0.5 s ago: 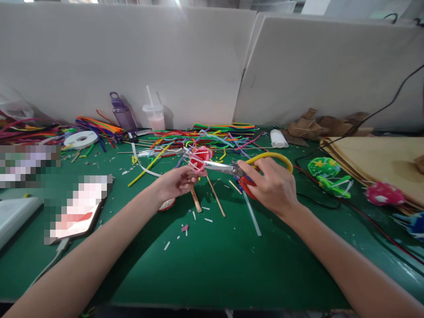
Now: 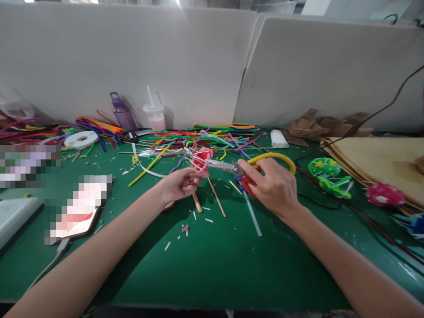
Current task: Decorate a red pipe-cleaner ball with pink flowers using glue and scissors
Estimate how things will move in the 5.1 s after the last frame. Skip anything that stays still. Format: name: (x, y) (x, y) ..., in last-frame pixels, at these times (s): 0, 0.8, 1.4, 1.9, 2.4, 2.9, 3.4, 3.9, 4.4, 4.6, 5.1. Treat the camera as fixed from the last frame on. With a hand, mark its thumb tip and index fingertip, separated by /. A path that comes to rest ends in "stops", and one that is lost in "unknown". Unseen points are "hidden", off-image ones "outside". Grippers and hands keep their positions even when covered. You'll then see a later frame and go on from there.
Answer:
right hand: (249, 172)/(241, 162) (249, 171)/(238, 161) (243, 174)/(243, 160) (243, 178)/(231, 166) (244, 174)/(234, 163) (244, 173)/(235, 161) (244, 174)/(234, 162) stops

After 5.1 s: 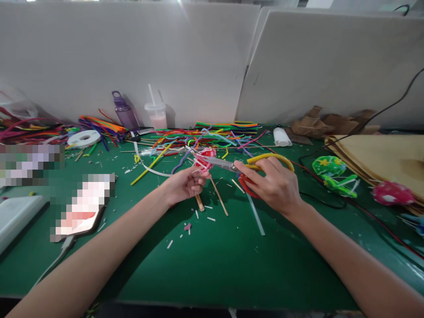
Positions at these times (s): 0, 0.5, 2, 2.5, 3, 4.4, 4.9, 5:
red pipe-cleaner ball with pink flowers: (205, 158) (205, 158) (206, 160) (230, 178) (235, 172) (231, 183) stops
scissors with red and yellow handles: (241, 168) (241, 167) (256, 161) (250, 166) (249, 168) (243, 180) stops
left hand: (204, 170)/(204, 172) (203, 168)/(203, 172) (205, 170)/(208, 176) (228, 183)/(224, 198) (223, 176)/(224, 191) (225, 189)/(228, 189) (230, 194)/(229, 188) (230, 194)/(229, 189)
right hand: (247, 174)/(233, 161) (246, 175)/(234, 161) (247, 166)/(247, 150) (240, 175)/(240, 162) (244, 175)/(244, 167) (237, 179)/(240, 180) stops

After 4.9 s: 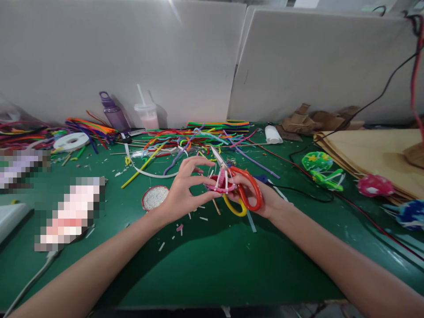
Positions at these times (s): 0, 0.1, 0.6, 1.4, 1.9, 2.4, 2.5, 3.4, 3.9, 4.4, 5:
red pipe-cleaner ball with pink flowers: (221, 182) (221, 182) (220, 183) (224, 181) (223, 173) (218, 174) (216, 171) (194, 151) (198, 156) stops
scissors with red and yellow handles: (233, 178) (233, 178) (233, 177) (235, 174) (240, 167) (238, 167) (240, 165) (238, 175) (236, 178) stops
left hand: (220, 194)/(219, 188) (220, 194)/(219, 189) (222, 202)/(221, 168) (208, 178)/(213, 166) (213, 179)/(211, 175) (213, 181)/(218, 166) (211, 178)/(214, 163) (192, 163)/(185, 143) (195, 168)/(192, 147) (196, 168)/(193, 147) (198, 168)/(193, 148)
right hand: (227, 180)/(230, 179) (227, 180)/(229, 178) (228, 180)/(229, 177) (229, 179)/(228, 171) (228, 178)/(235, 160) (227, 178)/(232, 161) (230, 172)/(235, 160) (233, 193)/(233, 172) stops

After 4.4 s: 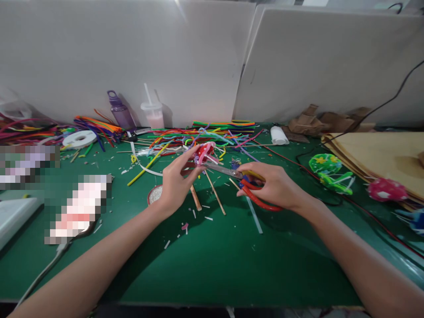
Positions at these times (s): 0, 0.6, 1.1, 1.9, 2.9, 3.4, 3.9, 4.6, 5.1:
right hand: (237, 194)/(237, 174) (238, 193)/(237, 173) (238, 192)/(237, 173) (239, 188)/(238, 171) (240, 186)/(237, 172) (240, 187)/(238, 172) (241, 184)/(238, 171) stops

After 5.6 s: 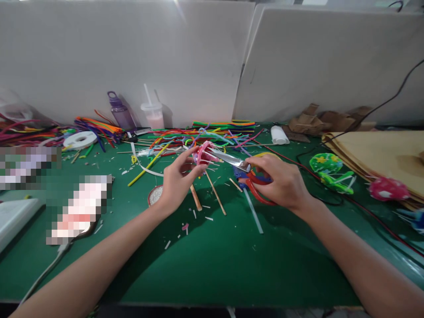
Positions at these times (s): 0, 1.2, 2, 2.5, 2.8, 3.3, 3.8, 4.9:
red pipe-cleaner ball with pink flowers: (203, 154) (217, 169) (222, 181) (228, 172) (228, 173) (226, 176) (226, 176) (222, 171)
scissors with red and yellow handles: (249, 169) (248, 171) (240, 178) (251, 169) (251, 169) (249, 171) (248, 172) (251, 167)
left hand: (205, 166)/(199, 147) (207, 176)/(213, 158) (212, 184)/(225, 175) (215, 179)/(211, 175) (215, 179)/(220, 178) (215, 179)/(218, 184) (217, 183)/(217, 184) (210, 172)/(210, 175)
right hand: (245, 178)/(242, 164) (240, 171)/(236, 164) (232, 179)/(231, 174) (241, 171)/(239, 161) (241, 171)/(239, 160) (239, 172)/(236, 163) (238, 172)/(236, 164) (240, 166)/(240, 160)

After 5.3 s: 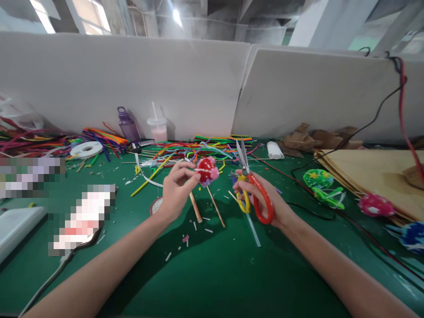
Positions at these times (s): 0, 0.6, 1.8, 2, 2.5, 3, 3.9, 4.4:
red pipe-cleaner ball with pink flowers: (207, 170) (206, 164) (201, 160) (203, 164) (215, 185) (218, 190) stops
scissors with red and yellow handles: (248, 183) (220, 209) (226, 212) stops
left hand: (199, 174)/(199, 179) (199, 171)/(200, 175) (195, 162)/(195, 165) (196, 168)/(196, 170) (205, 188)/(206, 188) (206, 189)/(208, 188) (207, 184)/(210, 188) (207, 190)/(207, 193)
right hand: (236, 183)/(235, 173) (220, 215)/(222, 203) (230, 203)/(220, 197) (227, 204)/(219, 204) (232, 187)/(230, 186) (228, 189)/(229, 192) (227, 192)/(234, 202) (229, 189)/(234, 198)

